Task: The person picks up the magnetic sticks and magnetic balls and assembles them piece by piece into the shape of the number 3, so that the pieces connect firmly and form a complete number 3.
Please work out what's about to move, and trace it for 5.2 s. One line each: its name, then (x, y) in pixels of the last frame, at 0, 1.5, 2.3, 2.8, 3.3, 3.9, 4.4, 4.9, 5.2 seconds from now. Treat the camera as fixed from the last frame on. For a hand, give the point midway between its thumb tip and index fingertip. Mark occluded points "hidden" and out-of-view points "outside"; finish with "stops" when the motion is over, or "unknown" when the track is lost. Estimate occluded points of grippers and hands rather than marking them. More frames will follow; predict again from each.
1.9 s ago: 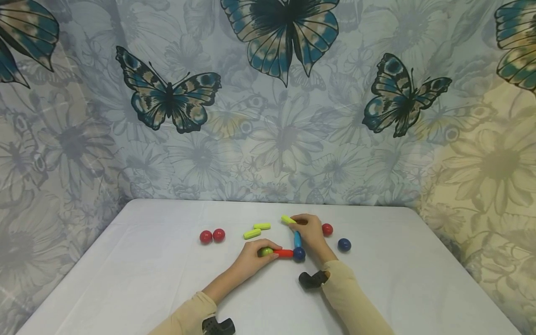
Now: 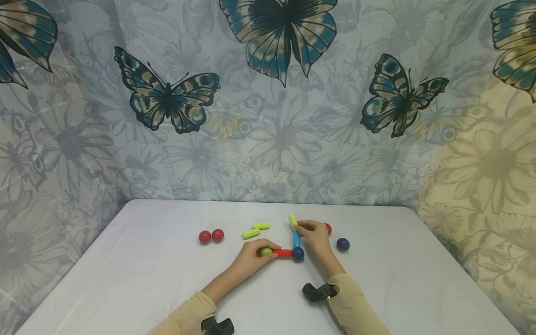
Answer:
yellow-green magnetic stick: (293, 221) (294, 221) (294, 222) (291, 223) (281, 223) (274, 236) stops
right hand: (304, 226) (305, 224) (305, 224) (304, 224) (291, 223) (289, 225) (305, 220) (319, 216) (324, 217)

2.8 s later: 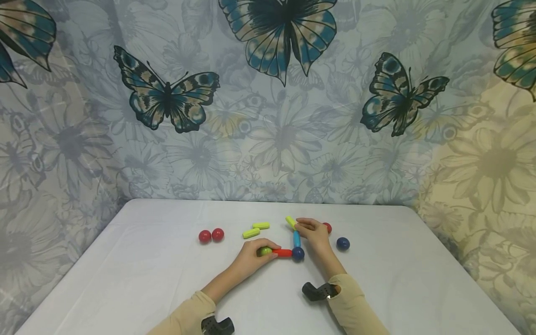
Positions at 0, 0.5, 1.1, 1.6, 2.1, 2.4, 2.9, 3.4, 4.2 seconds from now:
yellow-green magnetic stick: (291, 222) (281, 222) (274, 235) stops
red magnetic ball: (327, 228) (327, 228) (327, 228) (327, 228) (327, 228) (327, 228) (327, 228) (322, 227) (312, 225)
right hand: (304, 223) (291, 223) (289, 224) (305, 220) (319, 216) (324, 217) (328, 220) (327, 224) (316, 224)

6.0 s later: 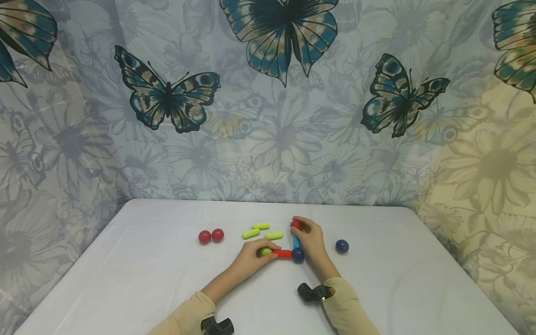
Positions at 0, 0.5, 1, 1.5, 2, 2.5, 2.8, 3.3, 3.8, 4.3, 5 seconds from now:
right hand: (300, 223) (300, 224) (301, 220) (294, 217) (286, 230) (281, 233) (280, 234) (277, 232) stops

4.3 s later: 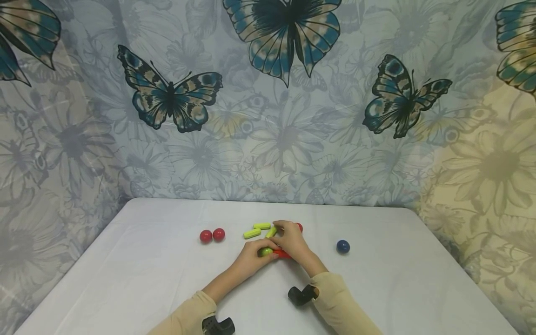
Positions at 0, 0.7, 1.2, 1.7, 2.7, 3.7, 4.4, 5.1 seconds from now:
yellow-green magnetic stick: (271, 233) (274, 230) (278, 220) (291, 214) (301, 216) (286, 216) stops
right hand: (278, 232) (279, 229) (285, 221) (298, 214) (308, 216) (306, 213) (294, 214) (288, 214)

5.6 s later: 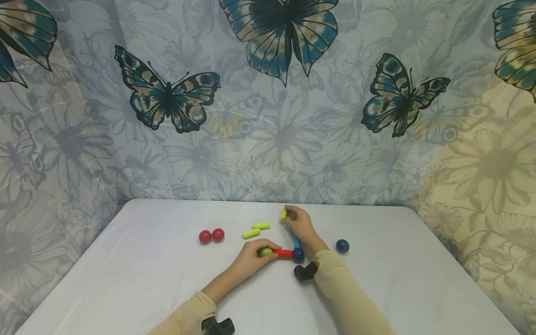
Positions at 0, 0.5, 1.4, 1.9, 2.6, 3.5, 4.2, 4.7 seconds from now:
yellow-green magnetic stick: (284, 213) (291, 212) (297, 216) stops
right hand: (291, 214) (299, 211) (306, 214) (306, 214) (306, 213) (316, 217) (336, 227) (345, 241)

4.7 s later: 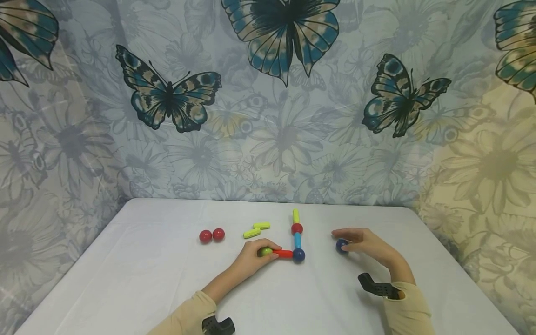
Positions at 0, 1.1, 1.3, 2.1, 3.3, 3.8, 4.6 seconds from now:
dark blue magnetic ball: (342, 246) (339, 243) (337, 240) (319, 226) (301, 208) (299, 207) (295, 206)
right hand: (345, 241) (344, 240) (342, 236) (326, 222) (311, 205) (309, 204) (304, 203)

